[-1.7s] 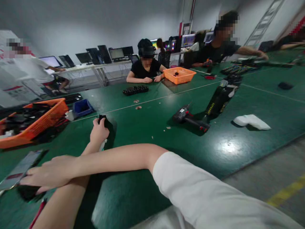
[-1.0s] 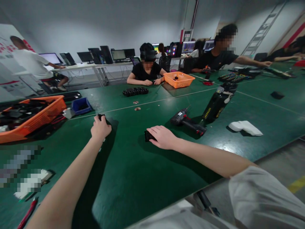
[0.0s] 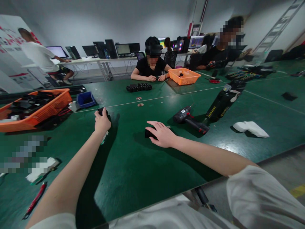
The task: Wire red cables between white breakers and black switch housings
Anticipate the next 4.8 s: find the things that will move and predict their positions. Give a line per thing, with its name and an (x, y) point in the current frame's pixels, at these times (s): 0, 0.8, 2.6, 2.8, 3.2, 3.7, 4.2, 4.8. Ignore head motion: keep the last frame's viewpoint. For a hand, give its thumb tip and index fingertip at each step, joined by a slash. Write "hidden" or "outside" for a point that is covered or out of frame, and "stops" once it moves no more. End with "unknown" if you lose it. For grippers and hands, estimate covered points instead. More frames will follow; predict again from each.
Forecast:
white circuit breaker: (42, 169) (42, 169) (36, 176) (24, 162) (144, 149) (146, 149) stops
wired breaker and housing assembly: (104, 119) (105, 121) (112, 119) (111, 117) (111, 115) (113, 114) (113, 118) (113, 118)
left hand: (108, 119)/(105, 109) (107, 118)/(100, 114) (115, 118)/(113, 110) (114, 119)/(114, 111) (114, 120)/(116, 111) (115, 119)/(116, 111) (115, 118)/(115, 113) (117, 116)/(115, 111)
right hand: (151, 138)/(146, 129) (151, 138)/(147, 132) (37, 172)/(25, 170) (41, 168)/(32, 157) (151, 157)/(146, 150) (153, 156)/(147, 147) stops

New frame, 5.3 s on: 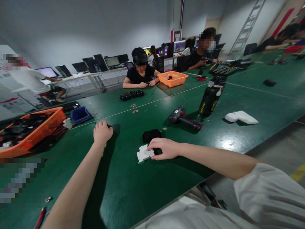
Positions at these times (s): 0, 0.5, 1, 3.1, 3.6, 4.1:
white circuit breaker: (145, 153) (146, 153) (146, 153) (151, 145) stops
short red cable: hidden hidden hidden (40, 225) (165, 141) (164, 141)
wired breaker and housing assembly: (108, 131) (107, 131) (95, 143) (94, 145) stops
right hand: (154, 159)/(147, 151) (154, 159)/(148, 151) (154, 160)/(148, 152) (61, 212)/(57, 215) (166, 142)/(165, 141) (162, 143)/(159, 140)

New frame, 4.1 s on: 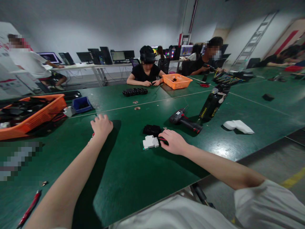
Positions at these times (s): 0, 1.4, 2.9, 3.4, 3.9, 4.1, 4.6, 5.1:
short red cable: (31, 207) (31, 207) (31, 207) (32, 209) (21, 196) (88, 181) (141, 158) (142, 159)
wired breaker and housing assembly: (93, 136) (85, 142) stops
left hand: (110, 121)/(106, 119) (94, 128)/(88, 131) (104, 148)/(106, 142) (105, 145)/(105, 143) (105, 148)/(106, 144) (102, 146)/(104, 143) (103, 145)/(103, 139) (101, 147)/(102, 140)

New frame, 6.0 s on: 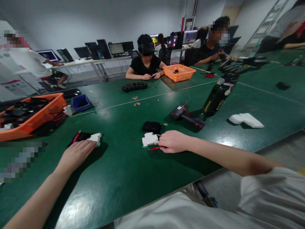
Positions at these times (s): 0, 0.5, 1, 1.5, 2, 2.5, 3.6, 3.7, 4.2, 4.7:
wired breaker and housing assembly: (88, 139) (88, 139) (88, 139) (88, 139) (88, 140) (66, 166) (58, 172) stops
left hand: (94, 148)/(96, 143) (56, 155)/(54, 155) (76, 181)/(75, 183) (138, 151)/(139, 146) (101, 135)/(92, 135) (78, 163)/(72, 161) (79, 157)/(73, 148) (92, 153)/(90, 145) (129, 154)/(136, 148) (130, 152)/(135, 149)
right hand: (161, 148)/(162, 147) (164, 150)/(164, 151) (163, 144)/(163, 146) (163, 143)/(163, 145) (163, 144)/(164, 145) (162, 144)/(163, 146) (162, 140)/(162, 142) (162, 140)/(162, 142) (161, 135)/(159, 134) (160, 130)/(159, 125)

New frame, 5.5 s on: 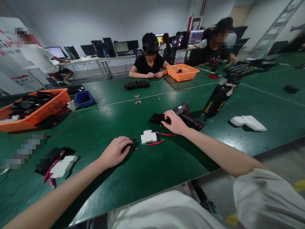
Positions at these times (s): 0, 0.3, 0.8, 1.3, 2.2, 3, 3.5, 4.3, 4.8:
short red cable: (165, 134) (165, 134) (165, 134) (165, 134) (165, 134) (159, 133) (164, 127) (161, 126) (160, 125)
short red cable: (155, 143) (155, 143) (155, 142) (155, 143) (140, 158) (141, 159) (142, 156) (133, 139) (135, 143)
left hand: (130, 147)/(134, 144) (133, 150)/(137, 148) (134, 150)/(137, 149) (134, 153)/(139, 152) (131, 153)/(137, 151) (133, 154)/(137, 152) (135, 156)/(135, 154) (126, 141)/(127, 140) (127, 146)/(128, 144)
right hand: (164, 122)/(166, 120) (163, 123)/(166, 122) (162, 143)/(161, 141) (160, 144)/(161, 143) (144, 167)/(142, 158) (161, 137)/(159, 136) (159, 132)/(160, 128) (154, 142)/(153, 134) (155, 137)/(152, 133)

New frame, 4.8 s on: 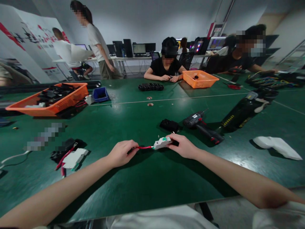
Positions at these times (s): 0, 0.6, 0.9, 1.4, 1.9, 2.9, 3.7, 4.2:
white circuit breaker: (163, 143) (162, 144) (162, 145) (162, 146) (161, 146) (160, 146) (151, 152) (150, 153)
short red cable: (145, 148) (144, 148) (145, 149) (145, 149) (145, 149) (144, 150) (134, 153) (136, 155)
left hand: (136, 149)/(138, 148) (136, 149)/(138, 148) (137, 151)/(139, 149) (137, 150)/(138, 149) (137, 151)/(139, 149) (139, 151)/(140, 150) (139, 155)/(140, 150) (140, 157)/(143, 153)
right hand: (167, 146)/(164, 141) (166, 147)/(164, 142) (166, 148)/(165, 144) (167, 148)/(165, 145) (167, 148)/(165, 146) (164, 150)/(163, 147) (156, 158)/(154, 151) (156, 161)/(151, 146)

